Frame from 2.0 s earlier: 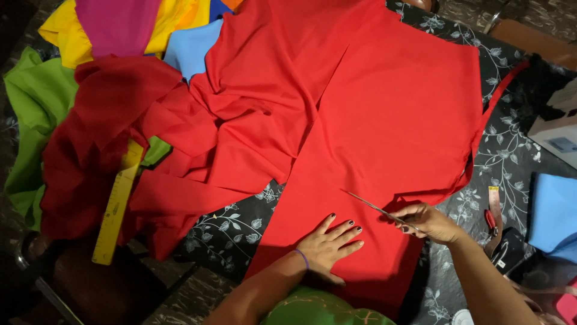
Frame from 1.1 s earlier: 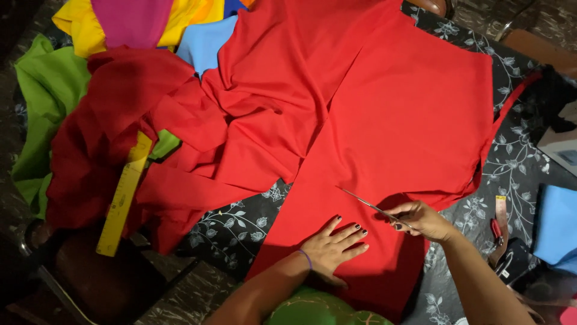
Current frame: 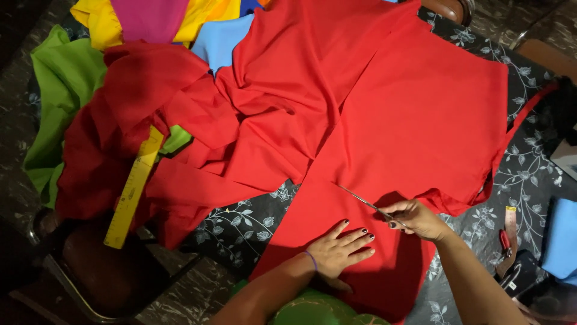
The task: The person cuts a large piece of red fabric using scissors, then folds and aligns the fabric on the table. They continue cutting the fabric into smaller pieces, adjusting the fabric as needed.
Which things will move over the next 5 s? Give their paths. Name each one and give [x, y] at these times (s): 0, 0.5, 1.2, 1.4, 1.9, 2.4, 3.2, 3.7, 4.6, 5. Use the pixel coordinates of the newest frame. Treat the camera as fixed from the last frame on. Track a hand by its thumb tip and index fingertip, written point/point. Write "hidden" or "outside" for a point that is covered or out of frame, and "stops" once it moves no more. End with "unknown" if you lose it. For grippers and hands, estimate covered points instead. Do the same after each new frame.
metal scissors: [371, 206] [367, 203] [356, 197] [353, 195] [348, 191] [343, 189] [388, 206] [435, 191] outside [467, 307]
red fabric panel: [422, 122] [422, 122] [420, 121] [420, 120] [419, 120] [417, 120] [428, 127] [431, 139] [543, 138] [398, 195]
left hand: [350, 294]/[373, 249] [352, 290]/[373, 250] [349, 294]/[373, 250] [348, 294]/[373, 250] [349, 295]/[372, 249] [348, 294]/[373, 250] [354, 299]/[376, 255] [337, 187]/[317, 159] [408, 89]/[411, 74] [299, 205]/[297, 202]
right hand: [388, 224]/[378, 211] [380, 221]/[371, 209] [369, 212]/[359, 204] [364, 209]/[355, 201] [356, 205]/[350, 195] [351, 202]/[344, 194] [380, 234]/[390, 222] [439, 219]/[441, 213] outside [438, 318]/[450, 322]

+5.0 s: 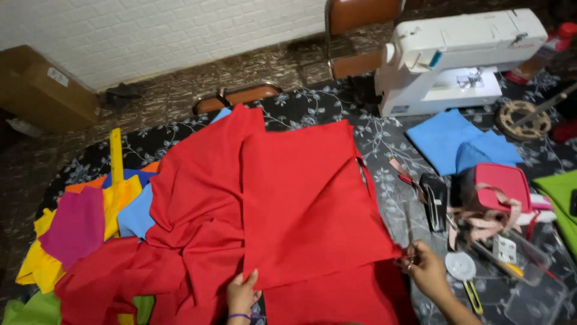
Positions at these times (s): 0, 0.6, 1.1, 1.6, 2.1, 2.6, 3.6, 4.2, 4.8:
metal scissors: [409, 237] [417, 317] [399, 313] [398, 293] [400, 295] [401, 292] [395, 276] [389, 261] [387, 256]
red fabric panel: [308, 206] [311, 220] [313, 216] [308, 211] [307, 212] stops
left hand: [257, 269]/[256, 268] [360, 310]/[368, 290] [377, 312]/[383, 275] [378, 312]/[384, 277] [379, 316]/[384, 276] stops
right hand: [405, 262]/[409, 257] outside/[411, 324] outside [392, 312]/[390, 309] [396, 314]/[393, 317] [398, 311]/[397, 316] [391, 297]/[395, 301] [387, 281]/[387, 281] [383, 275]/[385, 279]

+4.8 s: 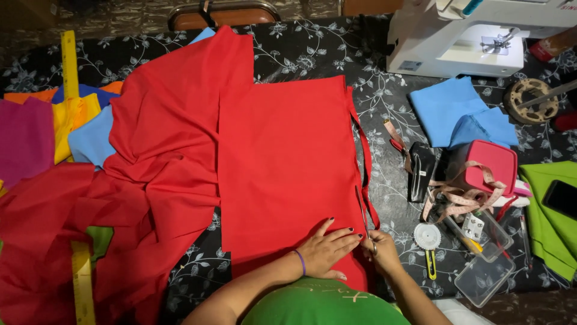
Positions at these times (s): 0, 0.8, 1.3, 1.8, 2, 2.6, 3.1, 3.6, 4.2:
metal scissors: [365, 221] [364, 214] [364, 215] [363, 204] [362, 203] [362, 201] [360, 191] [360, 186] [359, 179]
left hand: [345, 279]/[358, 240] [345, 278]/[358, 239] [346, 266]/[356, 238] [348, 249]/[360, 235] stops
right hand: [357, 238]/[359, 242] [356, 230]/[354, 229] [356, 231]/[357, 233] [357, 224]/[356, 224] [353, 221]/[355, 220] [353, 217]/[353, 218] [353, 202]/[353, 207] [352, 202]/[354, 206] [352, 189]/[353, 197]

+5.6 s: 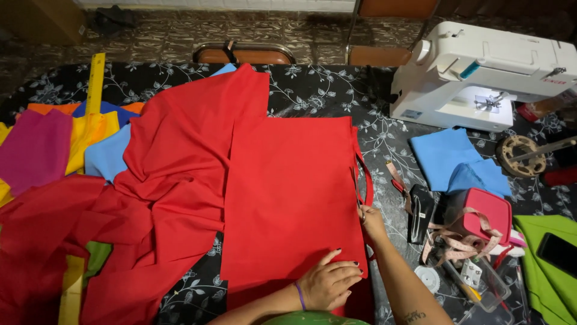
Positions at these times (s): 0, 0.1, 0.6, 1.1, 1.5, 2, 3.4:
metal scissors: [358, 197] [358, 195] [357, 191] [358, 187] [357, 181] [358, 182] [357, 169]
left hand: [350, 291]/[361, 278] [350, 290]/[361, 279] [350, 290]/[361, 277] [350, 293]/[362, 280] [350, 294]/[362, 282] [350, 293]/[361, 283] [348, 298]/[363, 295]
right hand: [351, 204]/[349, 213] [350, 201]/[350, 210] [350, 201]/[348, 204] [351, 194]/[353, 204] [347, 188]/[359, 200] [350, 193]/[351, 199] [349, 179]/[363, 189]

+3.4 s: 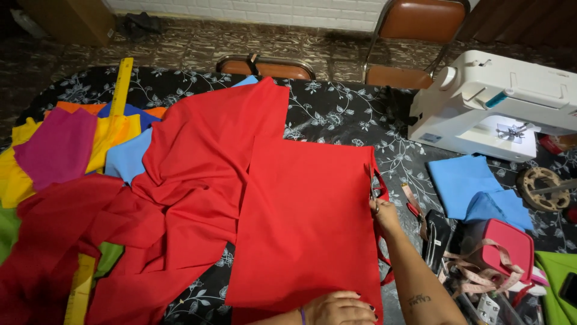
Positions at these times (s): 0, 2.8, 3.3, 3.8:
metal scissors: [372, 190] [373, 182] [374, 183] [399, 207]
thin red fabric strip: [384, 191] [384, 191] [384, 191] [399, 229]
right hand: [363, 199]/[377, 210] [369, 192]/[371, 201] [365, 193]/[368, 199] [381, 217]/[392, 223]

